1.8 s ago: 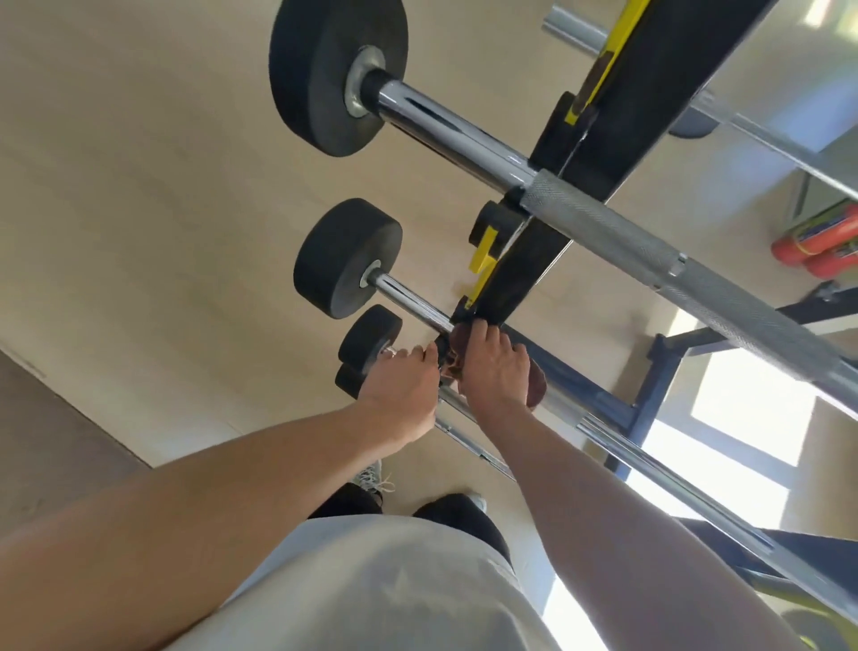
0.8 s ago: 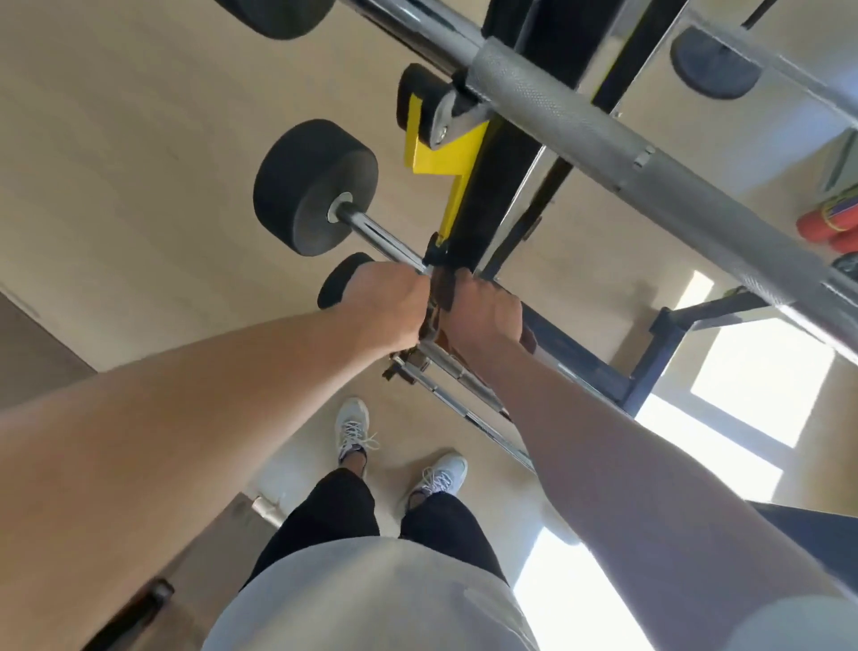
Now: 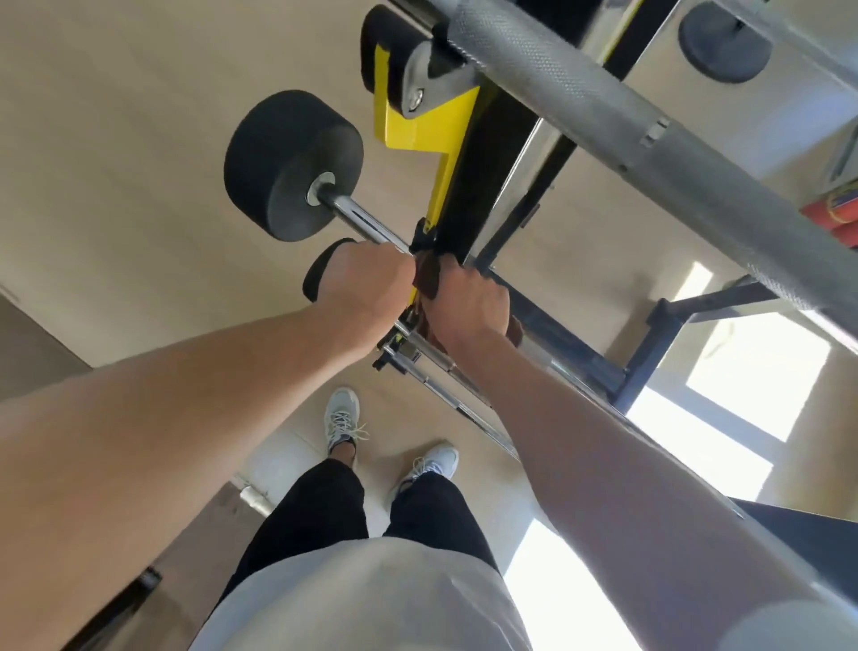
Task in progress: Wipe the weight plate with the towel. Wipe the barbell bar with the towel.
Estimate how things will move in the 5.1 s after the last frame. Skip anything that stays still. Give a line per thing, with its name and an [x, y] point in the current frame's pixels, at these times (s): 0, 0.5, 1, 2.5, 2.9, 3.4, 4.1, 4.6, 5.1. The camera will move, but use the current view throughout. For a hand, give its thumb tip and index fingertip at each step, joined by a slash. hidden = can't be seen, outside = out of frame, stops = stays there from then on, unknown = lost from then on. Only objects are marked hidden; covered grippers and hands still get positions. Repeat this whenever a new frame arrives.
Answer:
brown towel: [432, 282] [513, 341] [455, 313] [324, 160] [328, 232] [349, 259] [344, 208] [344, 197] [245, 377]
left hand: [388, 266]/[387, 272] [395, 284]/[389, 283] [387, 305]/[381, 307] [320, 96]/[325, 59] [275, 223]/[356, 109] [271, 213]/[359, 125] [272, 208]/[359, 130] [300, 219]/[351, 132] [247, 337]/[247, 373]
right hand: [434, 292]/[441, 274] [505, 344]/[514, 343] [464, 320]/[470, 292] [359, 193]/[387, 137] [322, 245]/[359, 196] [337, 223]/[358, 221] [347, 221]/[357, 209] [320, 242]/[320, 215] [238, 410]/[231, 374]

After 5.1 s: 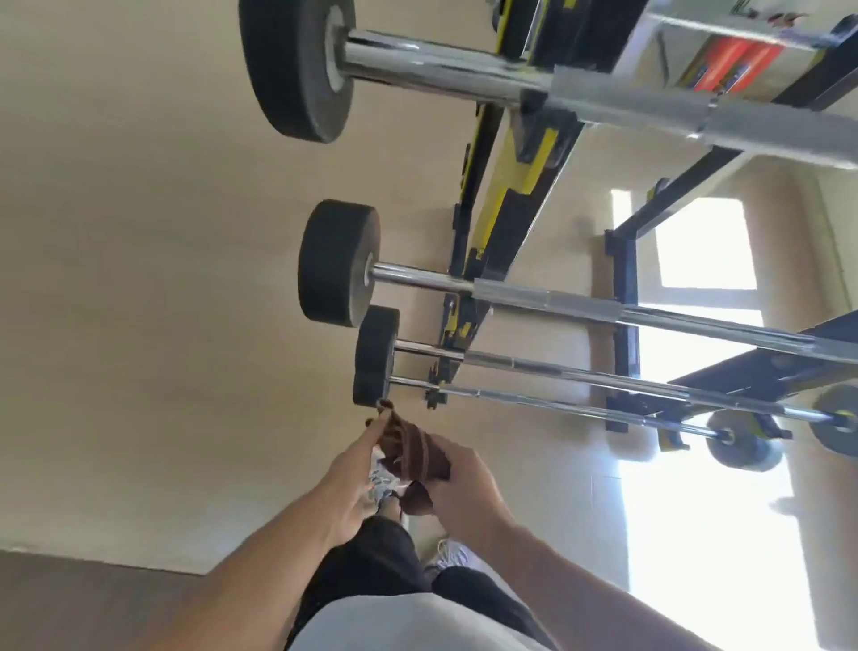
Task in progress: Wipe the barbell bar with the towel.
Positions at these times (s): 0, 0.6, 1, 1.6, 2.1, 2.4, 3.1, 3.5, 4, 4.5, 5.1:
brown towel: [412, 454] [457, 464] [438, 411] [411, 413] [406, 410] [403, 416] [421, 415] [422, 417] [421, 419] [419, 356] [412, 374]
left hand: [399, 418]/[406, 452] [451, 472]/[450, 486] [422, 431]/[431, 417] [404, 432]/[406, 404] [399, 421]/[391, 374] [397, 415]/[405, 401] [413, 434]/[410, 412] [411, 418]/[411, 406] [409, 414]/[407, 403] [402, 329]/[396, 313] [375, 374]/[393, 308]
right hand: [420, 484]/[399, 458] [459, 508]/[486, 473] [443, 432]/[439, 428] [419, 424]/[423, 408] [433, 409]/[433, 389] [432, 417]/[423, 403] [445, 419]/[437, 410] [456, 420]/[455, 421] [458, 414]/[455, 410] [445, 357]/[456, 331] [404, 358]/[408, 350]

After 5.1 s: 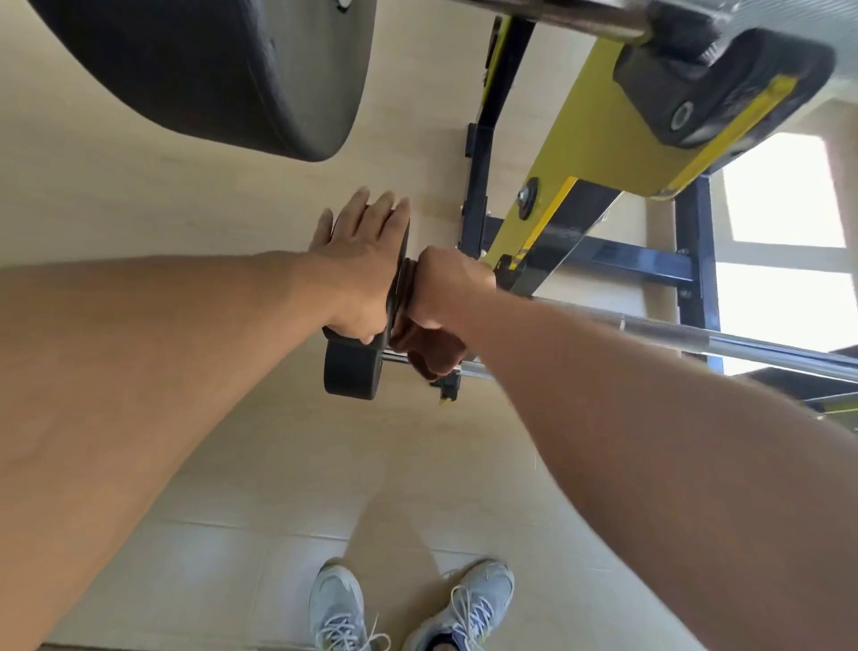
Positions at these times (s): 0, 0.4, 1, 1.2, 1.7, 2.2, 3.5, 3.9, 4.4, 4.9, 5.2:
brown towel: [429, 336] [432, 343] [417, 280] [404, 406] [643, 462] [816, 358] [652, 377] [519, 319] [545, 314] [676, 354] [509, 324]
left hand: [360, 330]/[399, 197] [360, 328]/[399, 199] [357, 333]/[393, 198] [381, 325]/[393, 207] [719, 424]/[641, 441] [855, 434]/[718, 433] [558, 406]/[496, 298] [553, 407]/[502, 297] [552, 411]/[499, 297] [559, 415]/[500, 296] [554, 418]/[500, 294]
right hand: [415, 306]/[423, 290] [439, 326]/[441, 310] [406, 316]/[414, 271] [417, 407]/[429, 353] [620, 469]/[635, 420] [737, 393]/[821, 327] [630, 363]/[642, 347] [515, 320]/[523, 299] [533, 325]/[553, 314] [670, 361]/[687, 346] [507, 309]/[510, 303]

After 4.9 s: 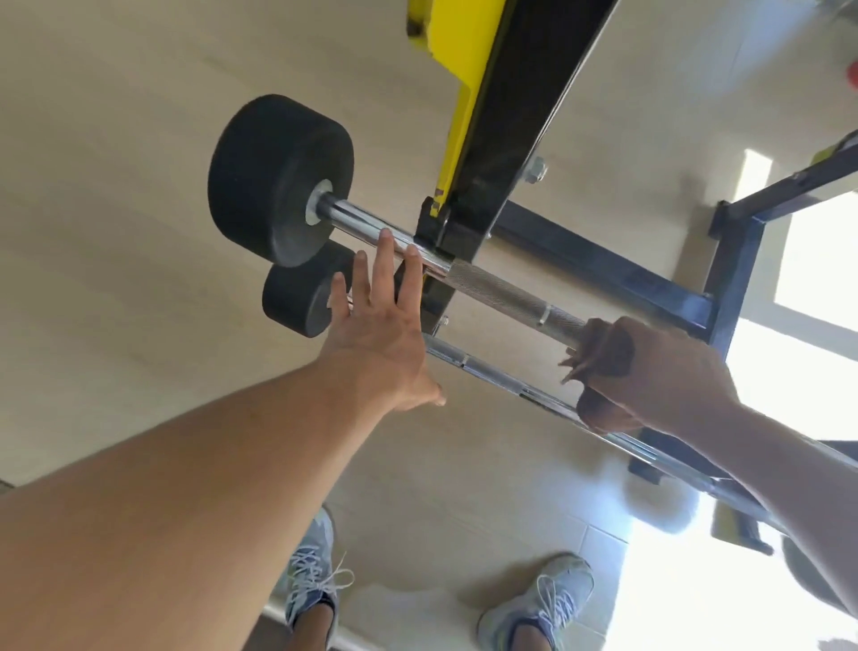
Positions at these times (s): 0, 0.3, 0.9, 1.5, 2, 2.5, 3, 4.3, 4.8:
brown towel: [603, 369] [432, 284] [452, 278] [669, 386] [698, 428] [664, 382] [733, 423] outside outside
left hand: [450, 392]/[416, 242] [443, 394]/[416, 240] [444, 397]/[418, 240] [445, 393]/[415, 245] [573, 420]/[584, 323] [585, 441]/[603, 298] [583, 434]/[595, 332] [796, 543]/[824, 407] outside/[818, 420]
right hand: [593, 374]/[620, 364] [433, 265]/[440, 262] [461, 286]/[470, 286] [653, 380]/[674, 384] [673, 419]/[687, 403] [661, 388]/[671, 379] [733, 440]/[748, 413] outside [840, 488]/[852, 449]

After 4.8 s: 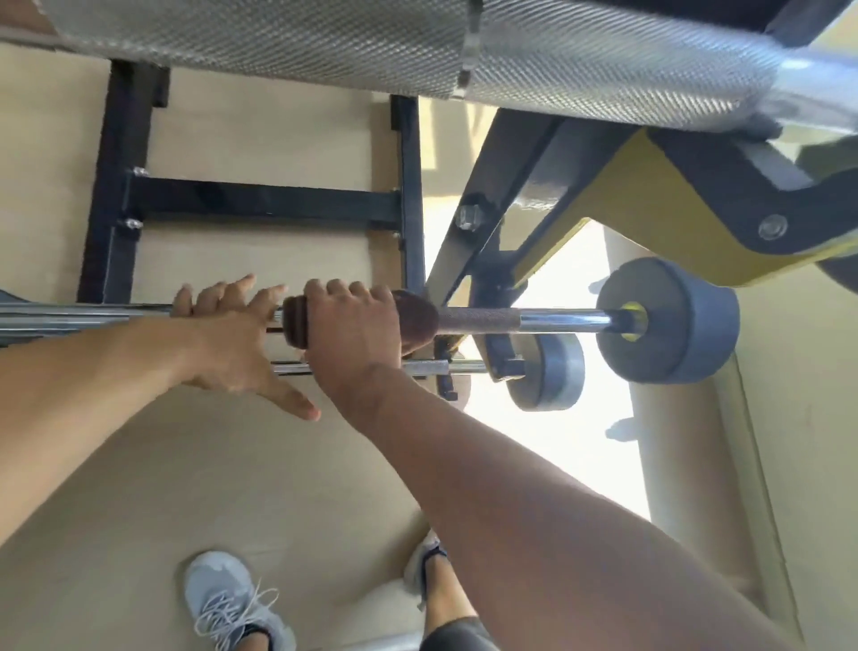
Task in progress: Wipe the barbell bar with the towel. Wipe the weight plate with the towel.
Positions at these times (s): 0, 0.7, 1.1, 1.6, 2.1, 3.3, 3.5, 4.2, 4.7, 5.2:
brown towel: [355, 319] [452, 342] [722, 410] [577, 302] [553, 353] [341, 515] [385, 455] [496, 411] [474, 365] [481, 385]
left hand: [334, 407]/[280, 277] [472, 376]/[495, 387] [677, 404]/[662, 406] [544, 356]/[561, 273] [444, 401]/[452, 286] [375, 460]/[368, 484] [381, 454]/[384, 453] [477, 405]/[475, 408] [457, 377]/[466, 355] [419, 400]/[428, 353]
right hand: [318, 331]/[315, 290] [485, 362]/[501, 326] [648, 454]/[681, 426] [597, 353]/[603, 266] [527, 352]/[527, 335] [319, 576]/[302, 523] [401, 486]/[403, 472] [519, 416]/[526, 425] [457, 386]/[458, 353] [479, 357]/[479, 361]

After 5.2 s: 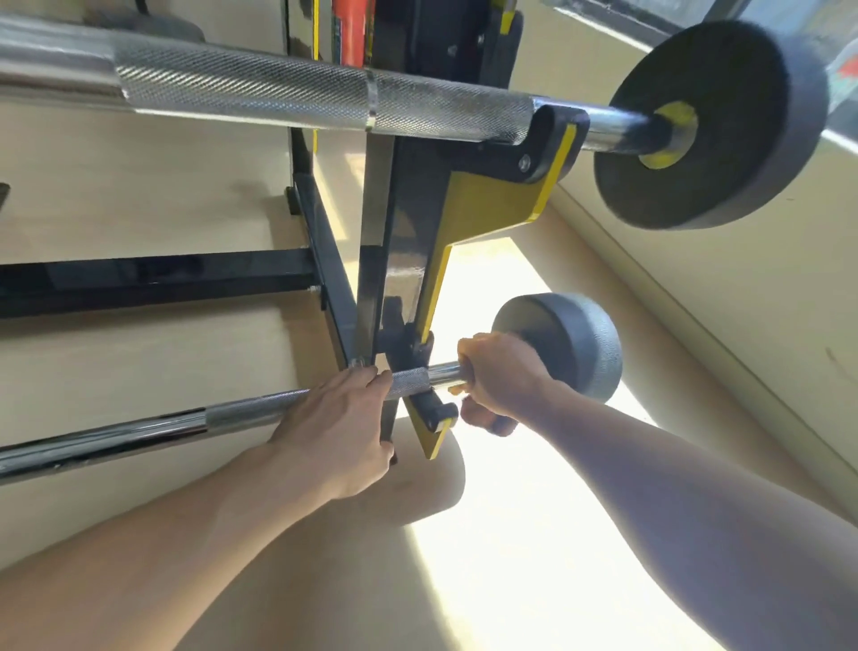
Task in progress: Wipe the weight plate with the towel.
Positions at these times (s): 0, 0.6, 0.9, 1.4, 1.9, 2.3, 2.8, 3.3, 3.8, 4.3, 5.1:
brown towel: [485, 405] [475, 407] [456, 425] [204, 415] [124, 426] [162, 483] [348, 424] [174, 474] [345, 435] [321, 451] [304, 452]
left hand: [398, 433]/[392, 351] [386, 436]/[387, 374] [415, 319]/[447, 384] [186, 318]/[228, 362] [20, 282]/[32, 283] outside/[62, 428] [87, 484]/[104, 451] [72, 470]/[120, 389] [186, 436]/[226, 411] [225, 438]/[232, 385] [207, 429]/[221, 354]
right hand: [468, 365]/[470, 366] [477, 376]/[464, 367] [426, 390]/[412, 354] [234, 418]/[287, 357] [216, 324]/[211, 300] [102, 475]/[127, 421] [344, 413]/[339, 396] [158, 446]/[164, 425] [318, 413]/[322, 393] [278, 433]/[278, 409] [279, 441]/[273, 428]

